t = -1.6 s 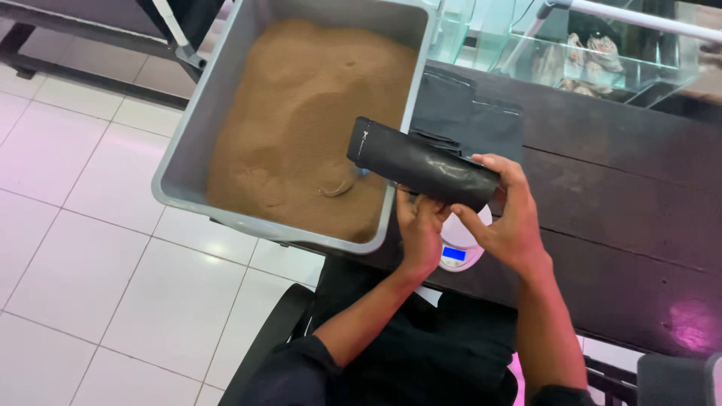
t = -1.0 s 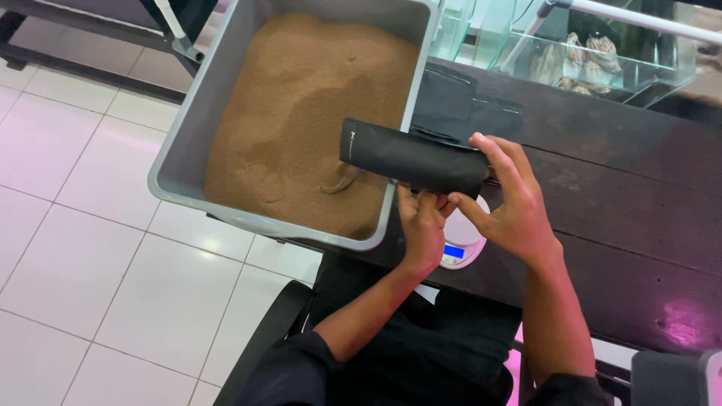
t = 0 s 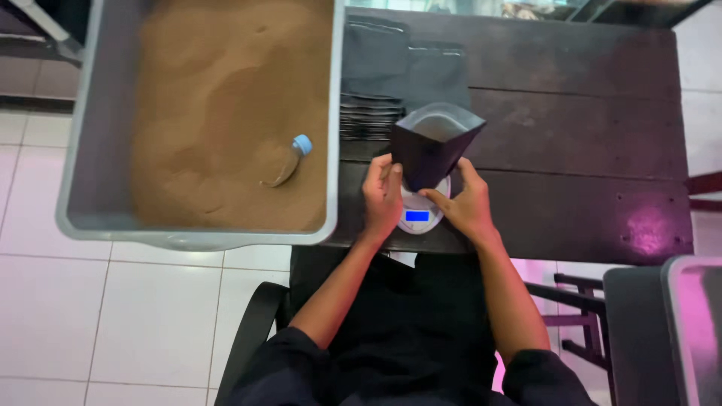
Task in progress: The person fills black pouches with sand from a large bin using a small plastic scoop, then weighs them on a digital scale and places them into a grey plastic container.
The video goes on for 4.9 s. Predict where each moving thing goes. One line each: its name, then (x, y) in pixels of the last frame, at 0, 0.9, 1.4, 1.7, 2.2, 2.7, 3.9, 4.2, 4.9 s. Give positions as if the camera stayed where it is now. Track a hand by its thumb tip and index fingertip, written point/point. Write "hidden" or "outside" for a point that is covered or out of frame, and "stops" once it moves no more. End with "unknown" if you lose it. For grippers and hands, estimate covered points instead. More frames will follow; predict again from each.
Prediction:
black stand-up pouch: (433, 147) (434, 162) (434, 162) (434, 162) (436, 158) (418, 142) (348, 137) (348, 138) (398, 134)
left hand: (395, 166)/(401, 160) (373, 160)/(382, 150) (375, 161)/(384, 152) (378, 163)/(386, 154) (402, 170)/(402, 155) (400, 167)/(399, 159) (381, 161)/(360, 139) (386, 163)/(362, 138) (381, 167)/(385, 154)
right hand: (421, 191)/(444, 158) (468, 170)/(462, 161) (467, 170)/(458, 167) (463, 172)/(457, 168) (450, 180)/(455, 172) (462, 162)/(464, 160) (386, 165)/(394, 104) (386, 169)/(391, 110) (408, 185)/(428, 138)

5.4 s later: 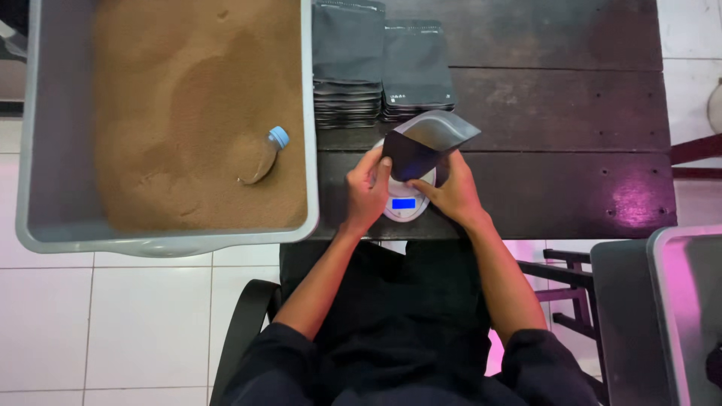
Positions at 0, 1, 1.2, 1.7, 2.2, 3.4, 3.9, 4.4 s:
black stand-up pouch: (423, 145) (419, 147) (419, 147) (420, 144) (386, 129) (328, 119) (367, 116) (414, 143)
left hand: (386, 160)/(392, 148) (352, 146)/(362, 138) (352, 146)/(362, 138) (382, 167)/(380, 143) (367, 151)/(366, 141) (359, 151)/(338, 130) (353, 150)/(355, 129) (375, 158)/(385, 143)
right hand: (410, 186)/(434, 148) (447, 150)/(442, 152) (444, 151)/(439, 151) (431, 160)/(437, 157) (417, 180)/(431, 142) (364, 157)/(383, 95) (395, 158)/(413, 129) (408, 176)/(428, 145)

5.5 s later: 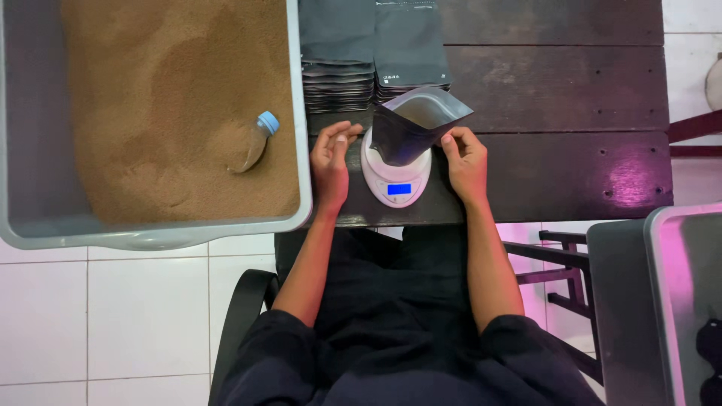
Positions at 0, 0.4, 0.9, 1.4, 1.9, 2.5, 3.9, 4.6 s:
black stand-up pouch: (413, 126) (413, 126) (429, 126) (496, 155) (500, 165) (496, 165) (493, 179) (494, 180)
left hand: (344, 137)/(350, 123) (358, 140)/(358, 125) (396, 136)/(395, 132) (468, 156)/(466, 149) (475, 158)/(475, 153) (488, 188)/(498, 135) (511, 178)/(513, 173) (506, 176)/(507, 173)
right hand: (447, 134)/(442, 136) (446, 137)/(444, 136) (448, 142)/(451, 143) (514, 172)/(516, 174) (523, 175)/(526, 178) (489, 182)/(522, 145) (500, 175)/(508, 169) (506, 174)/(511, 173)

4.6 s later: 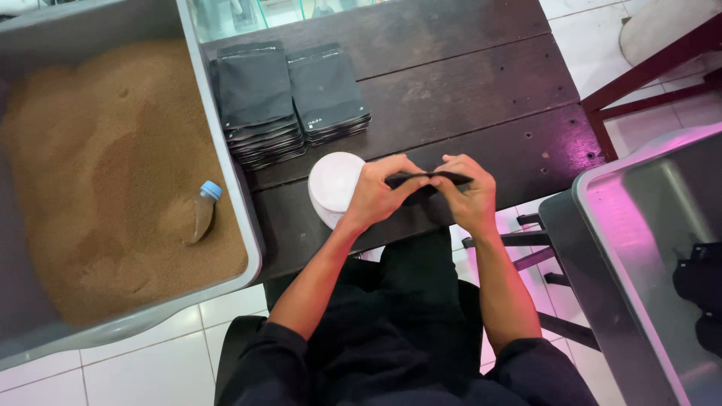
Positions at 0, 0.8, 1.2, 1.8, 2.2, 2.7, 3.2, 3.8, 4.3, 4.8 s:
black stand-up pouch: (424, 184) (420, 184) (424, 185) (423, 185) (426, 183) (429, 181) (428, 180) (503, 157) (670, 197) outside
left hand: (427, 179)/(426, 176) (413, 175)/(412, 169) (423, 178)/(422, 172) (426, 178)/(425, 173) (410, 171)/(415, 168) (407, 170)/(411, 182) (422, 190)/(407, 179) (489, 166)/(496, 133) (652, 198)/(657, 162) outside
right hand: (429, 177)/(434, 175) (440, 179)/(445, 175) (426, 179)/(436, 175) (434, 178)/(439, 175) (454, 172)/(454, 171) (464, 169)/(454, 167) (415, 209)/(422, 180) (470, 180)/(495, 143) (604, 215)/(649, 189) (686, 297)/(711, 287)

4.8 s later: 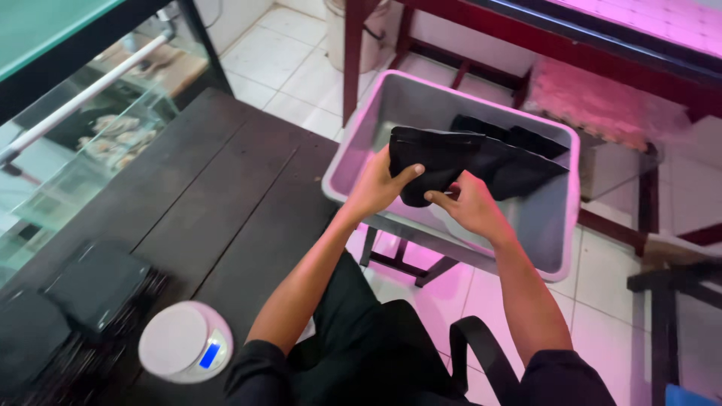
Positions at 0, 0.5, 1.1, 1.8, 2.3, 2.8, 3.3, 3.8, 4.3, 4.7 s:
black stand-up pouch: (431, 164) (465, 183) (455, 200) (482, 207) (522, 194) (528, 184) (529, 185) (522, 181) (522, 181) hidden
left hand: (422, 165)/(414, 152) (460, 180)/(454, 172) (440, 192)/(440, 189) (475, 191)/(478, 188) (517, 180)/(524, 178) (515, 171)/(530, 167) (518, 171)/(531, 157) (482, 179)/(492, 167) (291, 230)/(294, 221) (185, 326)/(185, 315)
right hand: (431, 196)/(436, 178) (474, 199)/(489, 223) (476, 210)/(491, 223) (471, 247)/(455, 220) (494, 239)/(502, 210) (493, 231)/(504, 204) (491, 234)/(500, 203) (477, 207)/(475, 183) (311, 262)/(295, 237) (198, 306)/(177, 298)

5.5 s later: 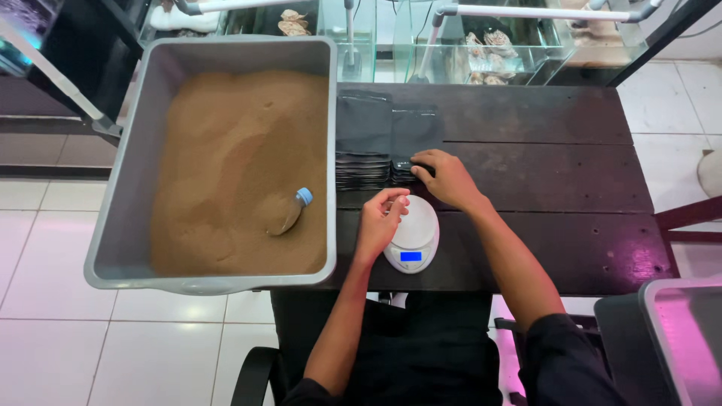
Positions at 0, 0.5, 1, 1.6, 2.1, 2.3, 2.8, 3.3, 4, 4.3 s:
black stand-up pouch: (416, 134) (421, 133) (464, 184) (445, 184) (434, 168) (421, 169) (405, 172) (405, 180) (411, 187) (446, 202)
left hand: (403, 199)/(409, 191) (410, 194)/(414, 184) (417, 180)/(393, 150) (449, 197)/(442, 177) (446, 205)/(441, 175) (451, 202)/(446, 173) (445, 198)/(445, 173) (441, 201)/(436, 204) (452, 208)/(442, 212) (461, 219)/(461, 219)
right hand: (414, 167)/(410, 161) (431, 153)/(427, 150) (535, 180)/(513, 189) (432, 219)/(455, 181) (443, 223)/(453, 187) (453, 213)/(453, 185) (454, 203)/(453, 196) (451, 202)/(447, 201) (471, 199)/(462, 201) (473, 229)/(468, 216)

